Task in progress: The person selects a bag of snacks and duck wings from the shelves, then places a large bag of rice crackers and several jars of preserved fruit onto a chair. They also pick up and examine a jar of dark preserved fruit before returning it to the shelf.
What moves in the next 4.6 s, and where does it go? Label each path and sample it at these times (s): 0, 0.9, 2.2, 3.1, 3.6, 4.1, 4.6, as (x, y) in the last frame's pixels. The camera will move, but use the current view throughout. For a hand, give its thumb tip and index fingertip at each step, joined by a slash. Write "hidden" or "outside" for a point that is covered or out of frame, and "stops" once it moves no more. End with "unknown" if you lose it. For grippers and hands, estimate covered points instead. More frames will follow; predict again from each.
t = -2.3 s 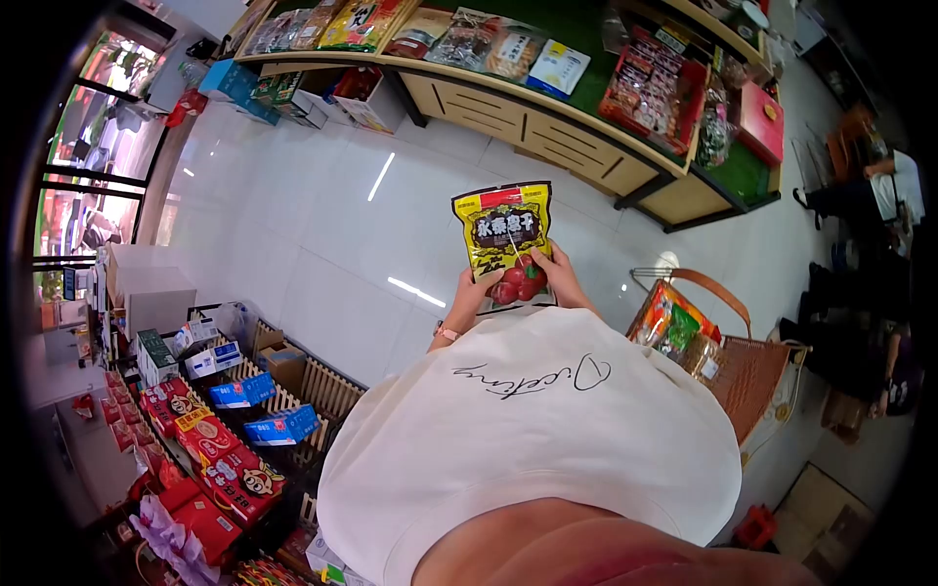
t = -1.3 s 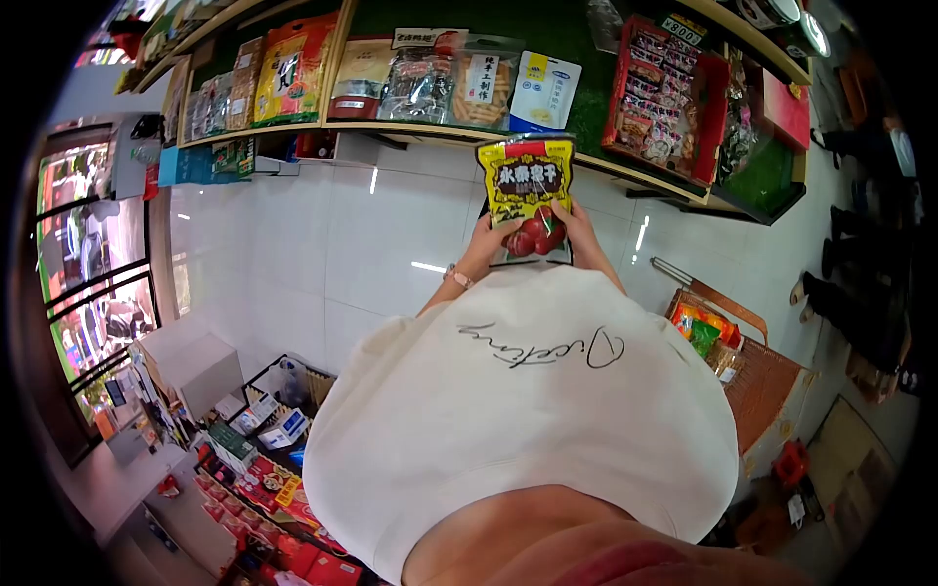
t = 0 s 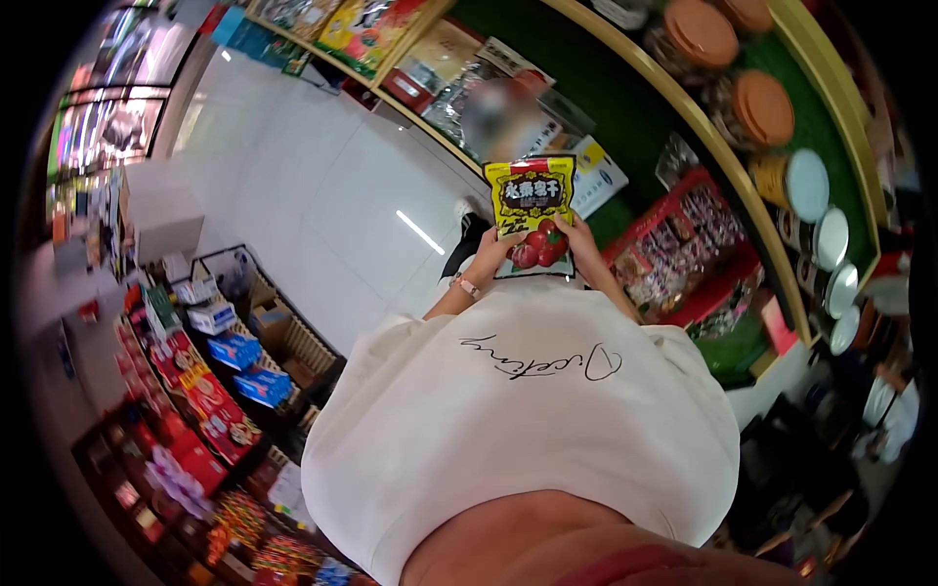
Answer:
yellow dried fruit bag: (532, 214) (294, 217) (303, 49) (384, 72) (403, 75) (412, 68) (473, 94)
clear duck wings bag: (472, 91) (472, 91) (472, 91) (472, 91) (488, 98) (475, 82) (529, 142)
left hand: (522, 235)/(524, 229) (297, 238)/(300, 231) (284, 67)/(293, 64) (362, 74)/(368, 77) (388, 76)/(391, 80) (397, 71)/(401, 72) (464, 91)/(469, 93)
right hand: (557, 216)/(552, 210) (299, 207)/(303, 203) (303, 54)/(317, 53) (434, 103)/(439, 106) (507, 106)/(518, 122) (466, 99)/(485, 100) (518, 177)/(536, 185)

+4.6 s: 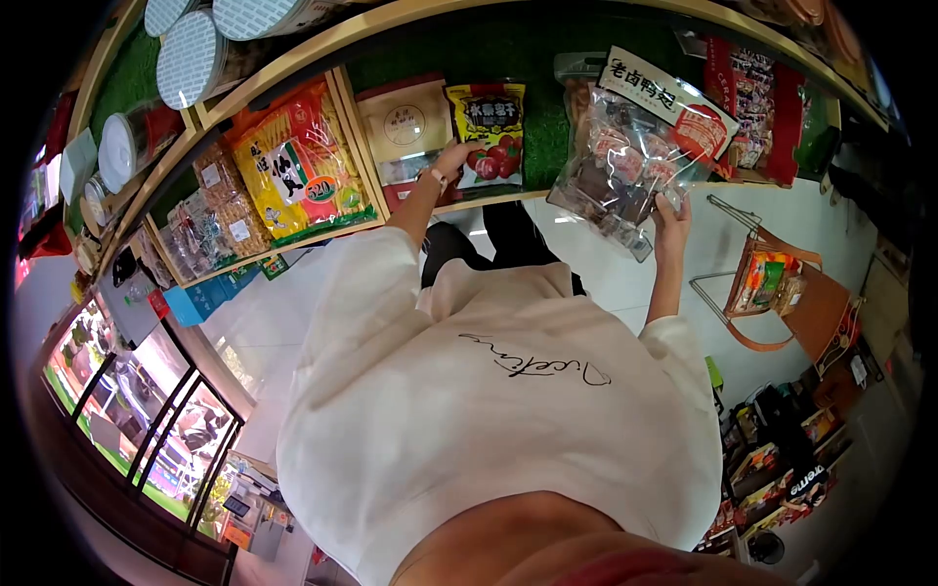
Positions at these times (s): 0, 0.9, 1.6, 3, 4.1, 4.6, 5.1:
clear duck wings bag: (635, 152) (299, 408) (234, 382) (162, 253) (152, 221) (149, 218) (154, 212)
left hand: (482, 142)/(482, 137) (335, 425)/(328, 411) (258, 403)/(257, 390) (169, 264)/(172, 249) (149, 226)/(152, 214) (149, 214)/(149, 209) (158, 217)/(163, 210)
right hand: (659, 196)/(670, 183) (308, 398)/(304, 384) (241, 370)/(243, 355) (174, 260)/(177, 236) (180, 227)/(175, 219) (166, 237)/(162, 236) (161, 229)/(156, 226)

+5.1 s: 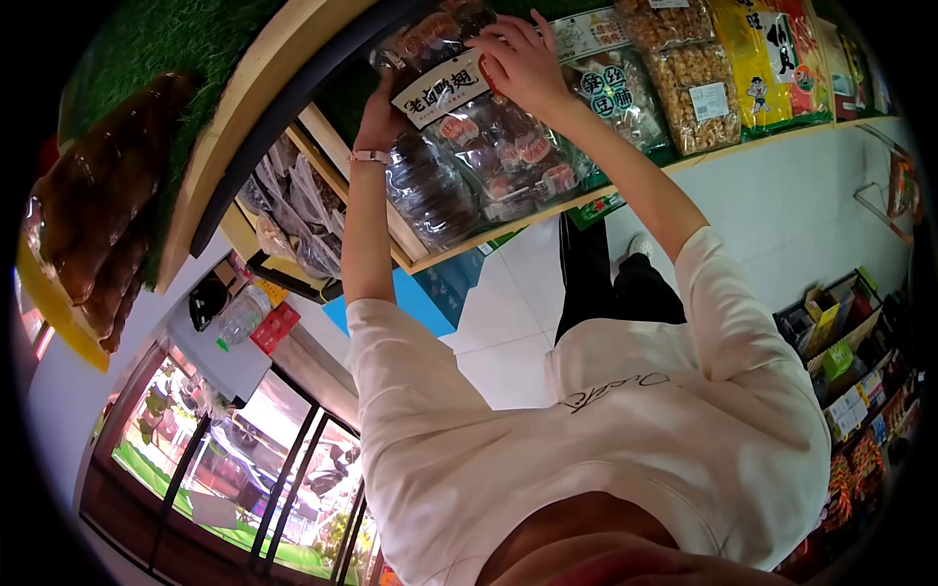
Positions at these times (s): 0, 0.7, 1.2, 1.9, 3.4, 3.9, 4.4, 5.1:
clear duck wings bag: (432, 37) (447, 8) (447, 8) hidden hidden hidden hidden hidden
left hand: (403, 78)/(410, 65) (387, 129)/(380, 121) (693, 218)/(692, 216) (817, 200)/(814, 199) unknown
right hand: (489, 62)/(477, 51) (678, 250)/(671, 239) (772, 298)/(770, 294) (805, 320)/(799, 317) (900, 260)/(897, 258) (910, 229)/(907, 228) unknown

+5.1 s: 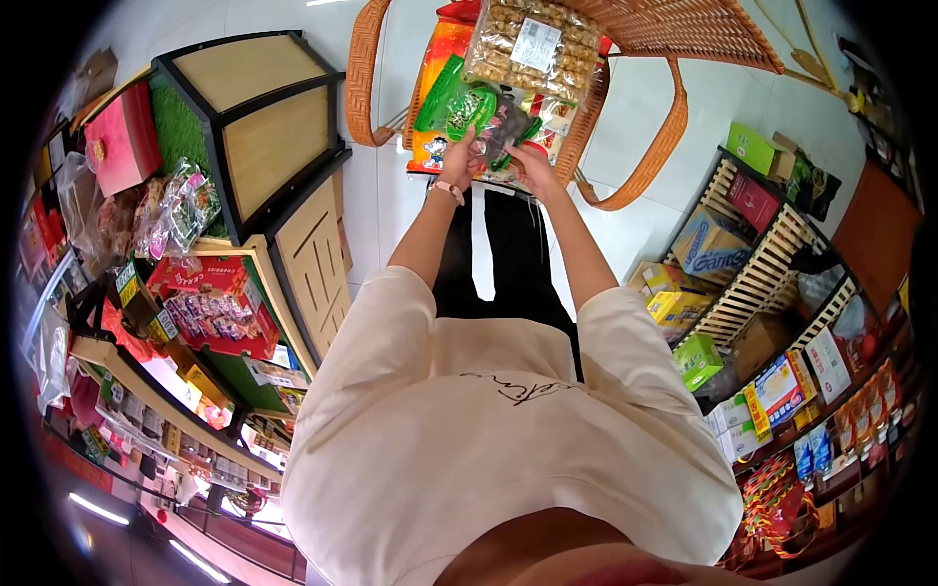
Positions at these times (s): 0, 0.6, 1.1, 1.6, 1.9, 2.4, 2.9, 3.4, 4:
green snack bag: (476, 114) (421, 215) (335, 410) (351, 488) (356, 485) (312, 463) (297, 426) (289, 390) (296, 387)
left hand: (473, 127)/(472, 138) (422, 251)/(427, 242) (356, 427)/(355, 413) (364, 494)/(361, 486) (364, 491)/(364, 485) (317, 471)/(318, 464) (298, 431)/(300, 425) (286, 395)/(289, 389) (300, 395)/(302, 390)
right hand: (510, 146)/(510, 151) (448, 192)/(450, 173) (337, 424)/(328, 403) (348, 498)/(339, 487) (350, 492)/(343, 483) (306, 465)/(304, 456) (297, 395)/(282, 389) (282, 371)/(274, 360) (288, 371)/(275, 359)

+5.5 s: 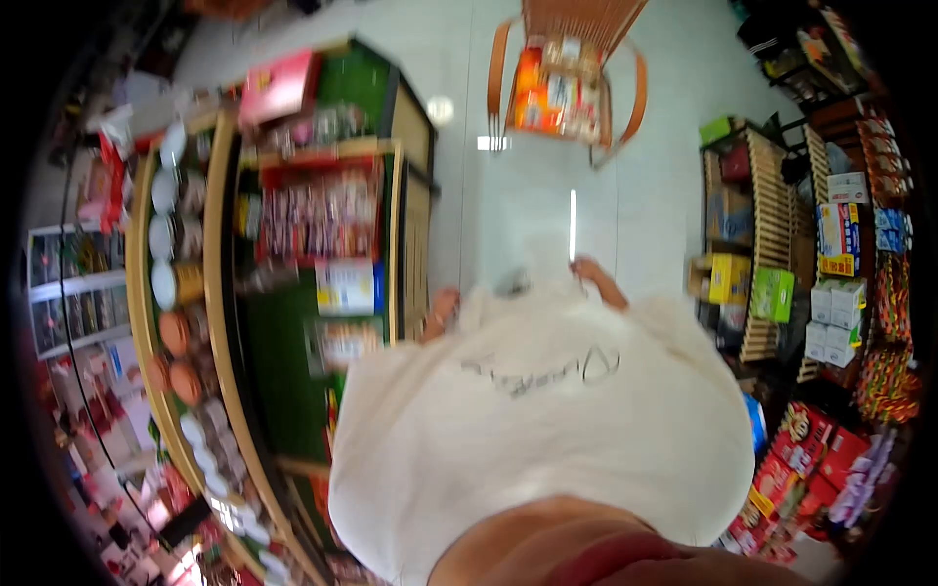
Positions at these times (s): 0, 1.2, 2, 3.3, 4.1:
clear pack of golden pastries: (570, 57) (570, 57) (570, 57) (571, 78) (572, 67)
left hand: (455, 293)/(459, 292) (495, 118)/(496, 121) (498, 118)/(495, 122) (555, 67)/(552, 75) (560, 58)/(552, 67)
right hand: (568, 267)/(568, 266) (594, 155)/(594, 159) (598, 121)/(598, 127) (593, 71)/(598, 80) (590, 52)/(598, 70)

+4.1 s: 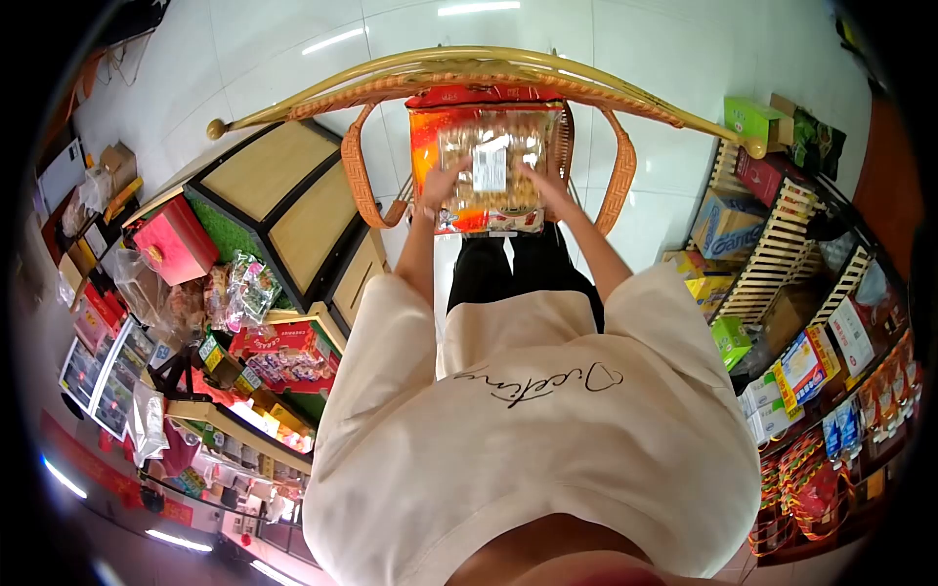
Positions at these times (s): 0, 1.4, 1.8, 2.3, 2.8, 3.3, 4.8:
clear pack of golden pastries: (492, 164) (464, 486) (429, 482) (417, 487) (417, 491) (411, 485) (356, 430)
left hand: (468, 159)/(460, 162) (472, 505)/(474, 495) (446, 501)/(450, 493) (433, 504)/(432, 497) (433, 506)/(433, 500) (424, 501)/(426, 495) (358, 443)/(361, 439)
right hand: (520, 166)/(545, 152) (461, 500)/(440, 487) (419, 495)/(410, 482) (399, 498)/(387, 486) (405, 503)/(392, 494) (398, 498)/(389, 487) (332, 423)/(329, 415)

